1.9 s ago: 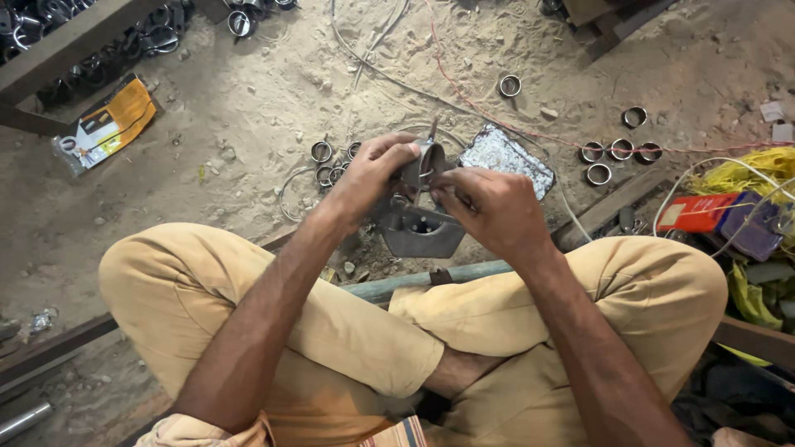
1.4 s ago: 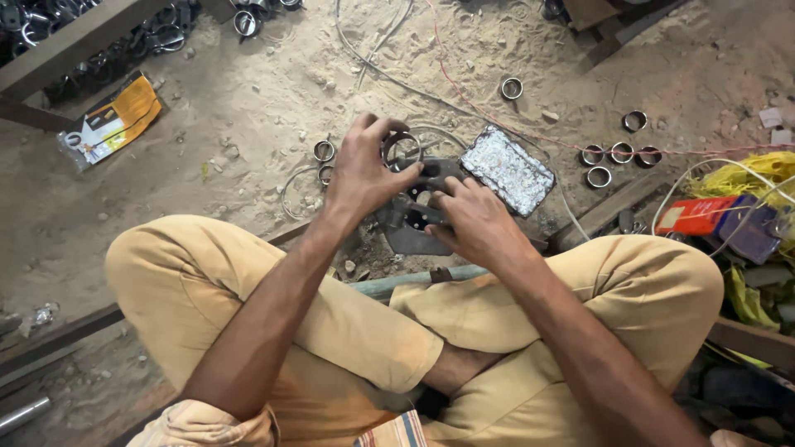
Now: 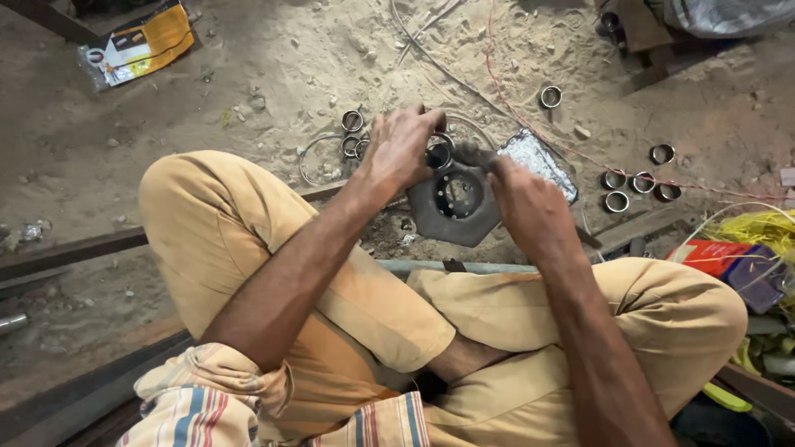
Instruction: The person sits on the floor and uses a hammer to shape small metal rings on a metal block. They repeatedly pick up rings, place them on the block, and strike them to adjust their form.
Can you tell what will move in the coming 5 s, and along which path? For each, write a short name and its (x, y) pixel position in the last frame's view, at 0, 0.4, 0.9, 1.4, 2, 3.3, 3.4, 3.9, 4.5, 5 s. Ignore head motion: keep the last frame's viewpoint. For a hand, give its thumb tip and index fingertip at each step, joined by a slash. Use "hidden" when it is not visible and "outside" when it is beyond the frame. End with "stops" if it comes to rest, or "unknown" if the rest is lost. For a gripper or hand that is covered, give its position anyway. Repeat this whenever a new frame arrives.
small ball-peen hammer: (487, 165) (482, 166) (493, 143) (479, 158) (479, 160) (482, 160) (481, 156) (483, 157) (481, 161) (477, 164)
left hand: (426, 167)/(438, 126) (425, 167)/(437, 123) (429, 148)/(439, 115) (422, 153)/(430, 118) (425, 169)/(444, 113) (419, 133)/(421, 129) (418, 134)/(423, 128) (428, 136)/(431, 100) (426, 144)/(434, 127) (429, 128)/(434, 127)

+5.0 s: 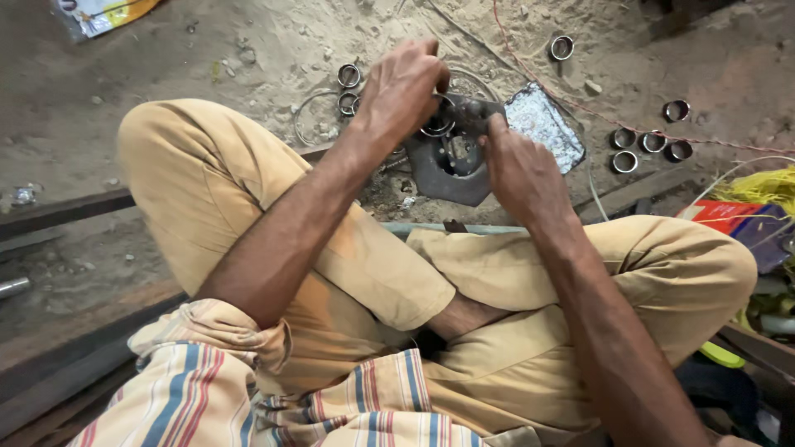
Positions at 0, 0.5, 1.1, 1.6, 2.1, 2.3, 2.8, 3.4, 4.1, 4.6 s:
metal ring with a pin through it: (436, 115) (434, 114) (433, 116) (428, 112) (427, 113) (428, 114) (428, 109) (476, 101) (493, 114) (504, 112)
small ball-peen hammer: (482, 123) (484, 124) (481, 126) (486, 120) (476, 122) (488, 115) (490, 117) (574, 89) (559, 99) (545, 107)
left hand: (430, 85)/(436, 83) (424, 79)/(423, 76) (415, 78)/(413, 76) (413, 75)/(408, 70) (424, 79)/(426, 80) (418, 74)/(421, 77) (412, 71)/(420, 75) (470, 91)/(478, 79) (476, 104)/(479, 95) (483, 102)/(490, 88)
right hand: (486, 135)/(498, 138) (485, 137)/(498, 139) (486, 136)/(501, 137) (486, 135)/(498, 131) (481, 135)/(495, 136) (485, 130)/(498, 132) (489, 133)/(500, 128) (566, 89)/(557, 100) (523, 101)/(534, 94) (500, 129)/(510, 85)

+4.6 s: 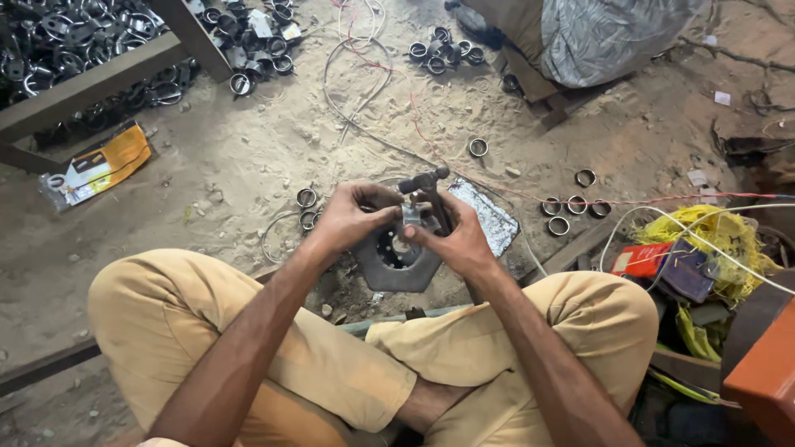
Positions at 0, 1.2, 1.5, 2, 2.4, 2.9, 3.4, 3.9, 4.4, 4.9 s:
metal ring with a pin through it: (411, 217) (441, 188) (444, 184) (456, 180) (477, 176) (491, 181) (496, 181) (460, 191) (400, 208) (372, 204)
small ball-peen hammer: (439, 210) (468, 192) (471, 189) (487, 182) (507, 183) (523, 183) (530, 184) (496, 195) (433, 196) (416, 202)
left hand: (395, 212)/(399, 200) (447, 334)/(427, 267) (470, 332)/(466, 305) (448, 313)/(490, 296) (449, 308)/(501, 293) (460, 438)/(472, 335) (480, 411)/(483, 331) (379, 209)/(369, 169) (405, 226)/(399, 169) (384, 218)/(372, 187)
right hand: (405, 233)/(411, 197) (426, 195)/(447, 186) (430, 192)/(448, 183) (451, 181)/(466, 172) (475, 179)/(485, 169) (493, 181)/(502, 176) (499, 187)/(510, 172) (462, 199)/(484, 179) (415, 210)/(418, 189) (419, 209)/(417, 195)

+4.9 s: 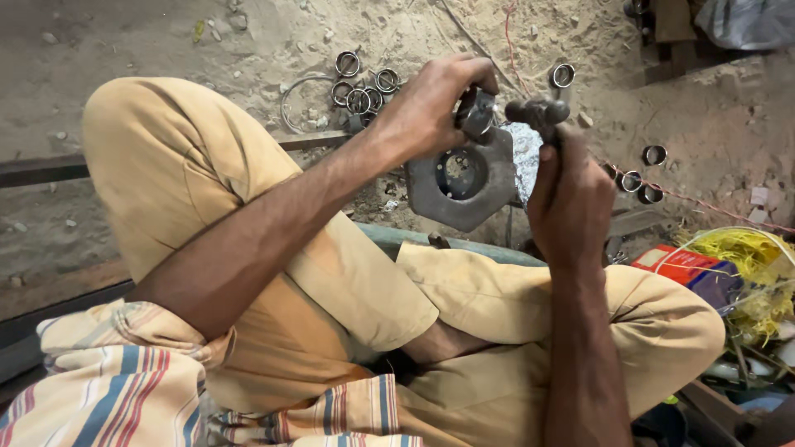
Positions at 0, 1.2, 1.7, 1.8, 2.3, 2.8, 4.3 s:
metal ring with a pin through it: (476, 112) (472, 85) (469, 119) (471, 125) (466, 106) (469, 50) (450, 79)
small ball-peen hammer: (548, 134) (583, 140) (546, 137) (549, 128) (568, 132) (531, 138) (492, 194)
left hand: (482, 137)/(487, 90) (479, 115)/(477, 60) (460, 139)/(476, 101) (462, 142)/(477, 108) (484, 139)/(481, 88) (463, 29)/(474, 49) (468, 85)/(470, 59)
right hand: (549, 146)/(552, 126) (585, 147)/(571, 150) (546, 159)/(545, 132) (555, 144)/(556, 141) (571, 143)/(572, 140) (532, 146)/(536, 151) (485, 198)/(534, 136)

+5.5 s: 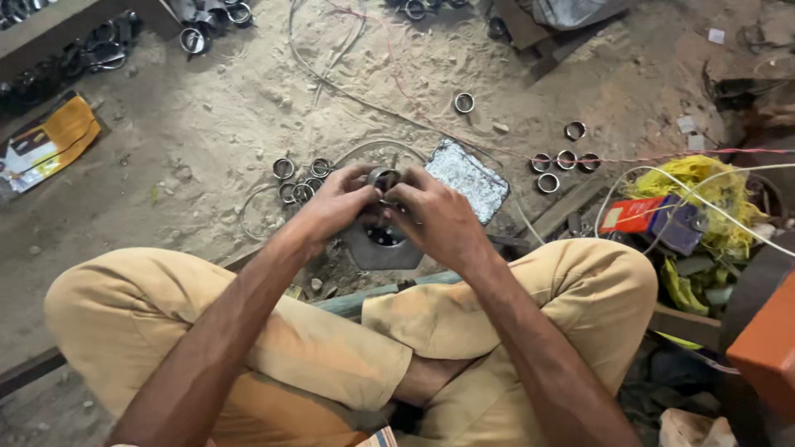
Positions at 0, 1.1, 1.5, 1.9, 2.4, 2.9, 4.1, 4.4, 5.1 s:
left hand: (378, 192)/(384, 173) (382, 197)/(384, 178) (385, 207)/(384, 193) (389, 210)/(382, 163) (408, 236)/(402, 154) (392, 223)/(390, 150) stops
right hand: (389, 216)/(391, 201) (396, 198)/(400, 188) (403, 201)/(402, 187) (404, 196)/(405, 188) (411, 182)/(415, 177) stops

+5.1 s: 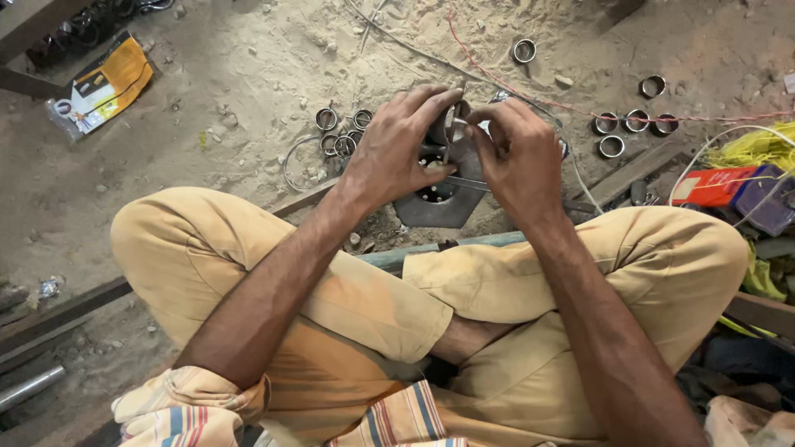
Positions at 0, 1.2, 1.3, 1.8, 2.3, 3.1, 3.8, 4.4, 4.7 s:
left hand: (448, 171)/(456, 88) (455, 184)/(451, 76) (455, 183)/(454, 74) (454, 187)/(456, 76) (453, 185)/(454, 78) (452, 184)/(453, 76) (451, 185)/(455, 72) (449, 189)/(457, 78) (448, 188)/(458, 79)
right hand: (468, 128)/(472, 120) (466, 140)/(467, 127) (464, 143)/(469, 133) (463, 135)/(460, 125) (462, 140)/(461, 127) (461, 141)/(458, 121) (460, 145)/(465, 135) (466, 139)/(469, 130) (467, 140)/(470, 130)

